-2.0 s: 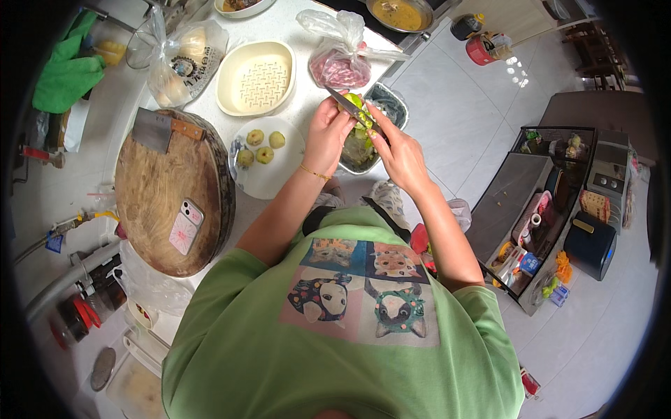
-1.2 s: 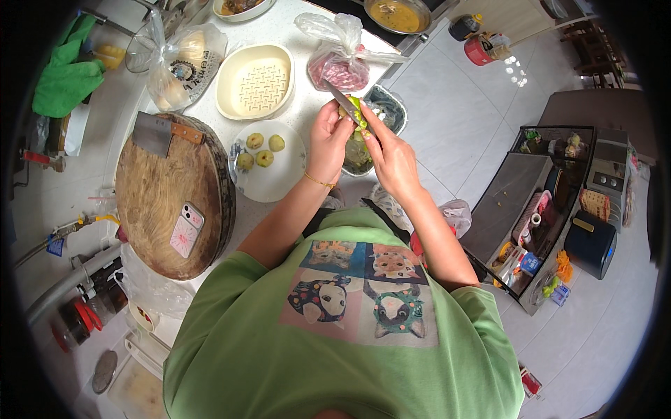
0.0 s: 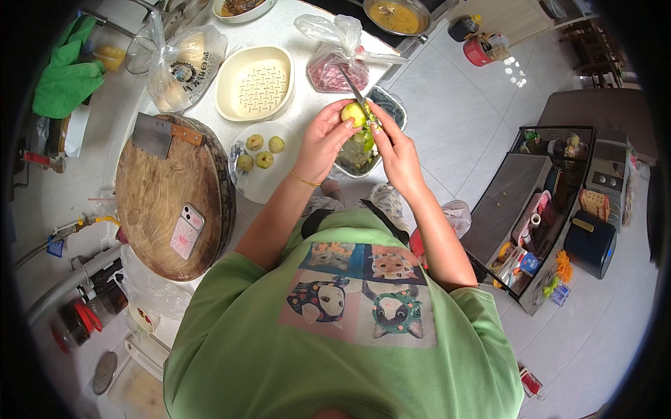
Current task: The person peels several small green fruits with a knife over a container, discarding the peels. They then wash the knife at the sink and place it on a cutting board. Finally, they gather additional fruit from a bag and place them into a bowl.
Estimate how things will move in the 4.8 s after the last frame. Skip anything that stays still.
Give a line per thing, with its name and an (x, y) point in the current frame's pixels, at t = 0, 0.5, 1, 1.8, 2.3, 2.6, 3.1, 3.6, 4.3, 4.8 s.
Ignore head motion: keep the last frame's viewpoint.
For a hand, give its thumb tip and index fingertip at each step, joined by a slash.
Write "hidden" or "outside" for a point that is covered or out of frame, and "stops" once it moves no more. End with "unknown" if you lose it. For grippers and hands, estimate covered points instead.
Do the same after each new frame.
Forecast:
black-handled knife: (367, 110) (376, 116) (387, 117) (356, 112) (362, 113) (372, 127) (378, 136) (379, 140) (394, 125) (395, 111)
left hand: (350, 120)/(354, 101) (343, 120)/(355, 103) (344, 117)/(339, 98) (346, 123)/(342, 101) (344, 124)/(343, 101) (341, 123)/(345, 101) stops
right hand: (374, 129)/(371, 106) (379, 124)/(375, 104) (381, 128)/(386, 104) (369, 140)/(369, 110) (370, 135)/(368, 111) (377, 130)/(367, 113) (384, 128)/(366, 120) (386, 128)/(364, 133) (363, 132)/(367, 123) (361, 131)/(369, 129)

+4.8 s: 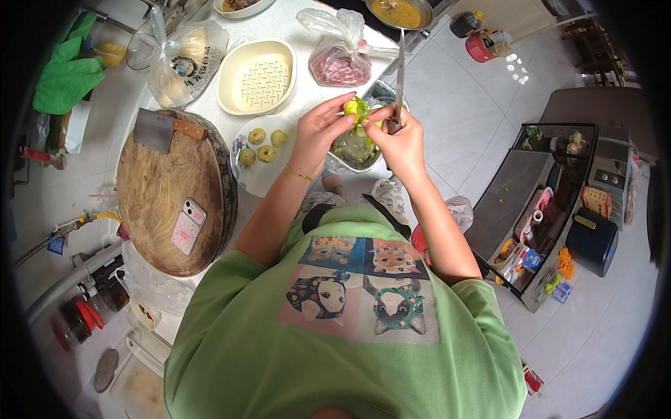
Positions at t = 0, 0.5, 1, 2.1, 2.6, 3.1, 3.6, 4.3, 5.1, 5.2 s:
black-handled knife: (398, 105) (407, 110) (402, 110) (403, 108) (395, 110) (403, 105) (405, 104) (386, 96) (392, 103) (383, 100)
small green fruit: (354, 109) (354, 115) (352, 113) (342, 107) (353, 109) (351, 110) (349, 113) (351, 114) (339, 110) (325, 112)
left hand: (352, 120)/(352, 96) (345, 118)/(353, 101) (343, 120)/(353, 99) (348, 118)/(347, 95) (353, 122)/(359, 98) (355, 122)/(359, 100) (354, 124)/(357, 102) (355, 127)/(357, 103) (339, 119)/(339, 101) (326, 122)/(325, 103)
right hand: (364, 125)/(372, 122) (378, 118)/(383, 121) (382, 115)/(374, 105) (372, 123)/(376, 119) (375, 112)/(369, 111) (372, 112)/(374, 107) (375, 110)/(374, 107) (364, 116)/(367, 112) (376, 119)/(375, 114) (377, 119)/(375, 111)

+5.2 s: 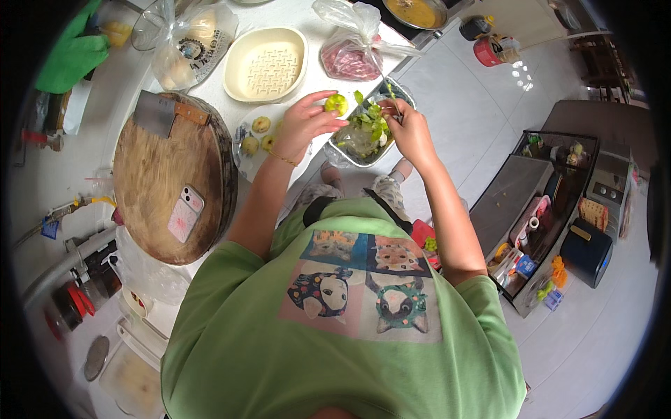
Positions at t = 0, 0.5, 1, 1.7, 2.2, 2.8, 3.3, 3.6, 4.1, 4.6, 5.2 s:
black-handled knife: (392, 96) (394, 89) (368, 94) (384, 95) (411, 117) (433, 126) (514, 285) (509, 327) (500, 330) (499, 330) (432, 357)
small green fruit: (335, 105) (268, 141) (277, 155) (284, 158) stops
small green fruit: hidden hidden hidden hidden hidden hidden (552, 288) (552, 288) hidden hidden (441, 363)
left hand: (334, 114)/(334, 96) (275, 147)/(270, 131) (283, 161)/(274, 140) (297, 158)/(287, 138) (272, 155)/(263, 137) (292, 142)/(282, 119) (495, 216)/(509, 205) (534, 274)/(542, 272) (541, 288)/(540, 289) (539, 287)/(541, 287) (448, 357)/(435, 369)
right hand: (385, 115)/(384, 107) (390, 109)/(394, 104) (368, 107)/(368, 94) (362, 105)/(370, 105) (396, 113)/(398, 115) (423, 111)/(416, 118) (517, 281)/(512, 269) (508, 327)/(510, 316) (502, 329)/(503, 321) (501, 330)/(501, 322) (444, 348)/(427, 359)

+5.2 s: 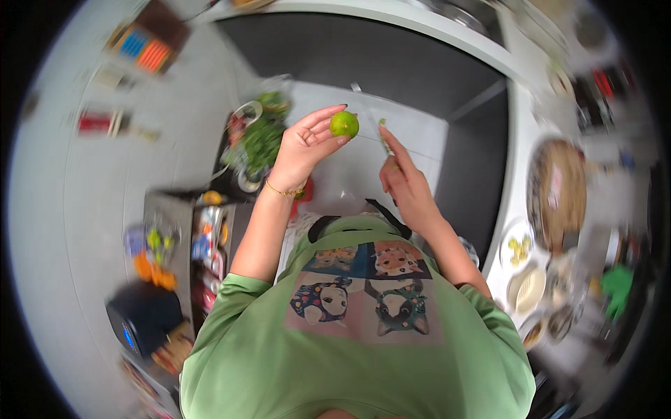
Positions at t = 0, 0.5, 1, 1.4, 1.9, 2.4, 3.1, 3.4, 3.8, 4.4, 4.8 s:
black-handled knife: (385, 142) (513, 209) (509, 281) (504, 306) (501, 313) (497, 317) (485, 324) (477, 325) (470, 320) (455, 308) (480, 307)
small green fruit: (344, 125) (513, 201) (513, 279) (503, 300) (506, 309) (503, 315) (502, 315) (502, 316) (491, 310) (488, 299) (491, 301)
left hand: (342, 141)/(342, 108) (506, 203)/(518, 198) (508, 275)/(515, 281) (499, 299)/(506, 302) (502, 305)/(507, 313) (503, 307)/(501, 321) (505, 310)/(502, 321) (507, 310)/(504, 322) (499, 306)/(492, 315) (493, 297)/(485, 302) (496, 298)/(491, 302)
right hand: (385, 168)/(384, 134) (503, 225)/(522, 214) (500, 281)/(510, 289) (497, 301)/(501, 311) (501, 308)/(500, 317) (494, 325)/(501, 317) (479, 333)/(483, 323) (471, 336)/(474, 327) (464, 331)/(467, 320) (459, 315)/(460, 304) (478, 301)/(475, 310)

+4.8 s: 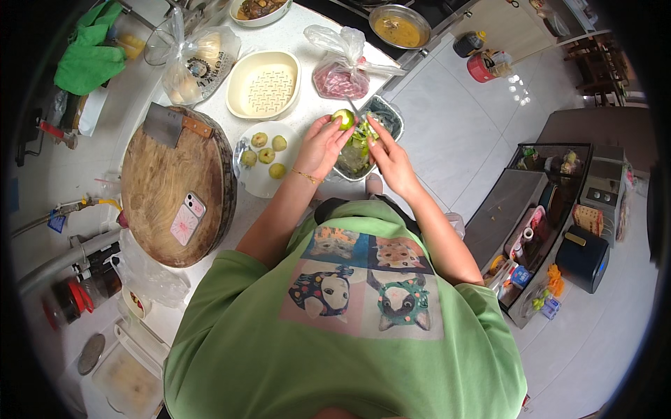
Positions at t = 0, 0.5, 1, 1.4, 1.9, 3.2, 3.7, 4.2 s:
black-handled knife: (366, 125) (359, 128) (361, 121) (362, 118) (390, 126) (359, 123) (363, 119) (376, 119)
small green fruit: (343, 119) (353, 118) (351, 118) (350, 117) (352, 118) (352, 116) (352, 119) (357, 124)
left hand: (335, 121)/(341, 115) (344, 123)/(346, 112) (348, 123)/(345, 114) (344, 120)/(343, 109) (338, 115)/(354, 106) (350, 123)/(346, 109) (351, 125)/(349, 110) (346, 131)/(354, 114)
right hand: (371, 142)/(370, 121) (367, 149)/(368, 120) (368, 143)/(370, 115) (371, 140)/(370, 116) (390, 128)/(385, 112) (369, 143)/(368, 116) (372, 139)/(370, 114) (382, 135)/(381, 112)

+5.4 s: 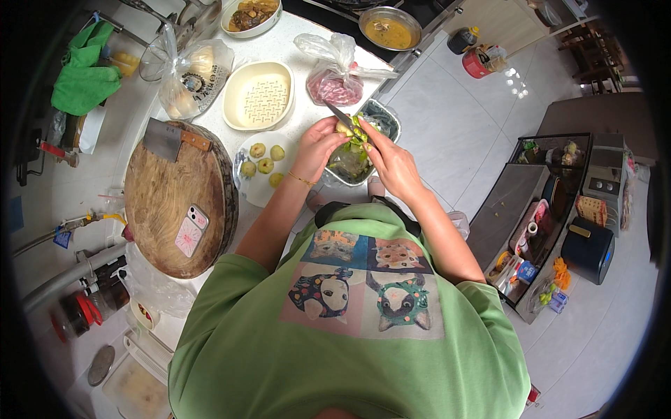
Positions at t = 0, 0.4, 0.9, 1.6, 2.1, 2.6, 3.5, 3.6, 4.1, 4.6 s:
black-handled knife: (355, 130) (366, 124) (363, 127) (354, 130) (354, 128) (357, 124) (368, 126) (370, 124) (353, 136) (353, 135)
right hand: (370, 148)/(363, 122) (374, 139)/(370, 117) (369, 143)/(367, 120) (365, 147)/(361, 121) (364, 146)/(361, 120) (366, 142)/(362, 117) (372, 138)/(366, 118) (374, 135)/(370, 115) (369, 155)/(362, 127) (369, 155)/(360, 127)

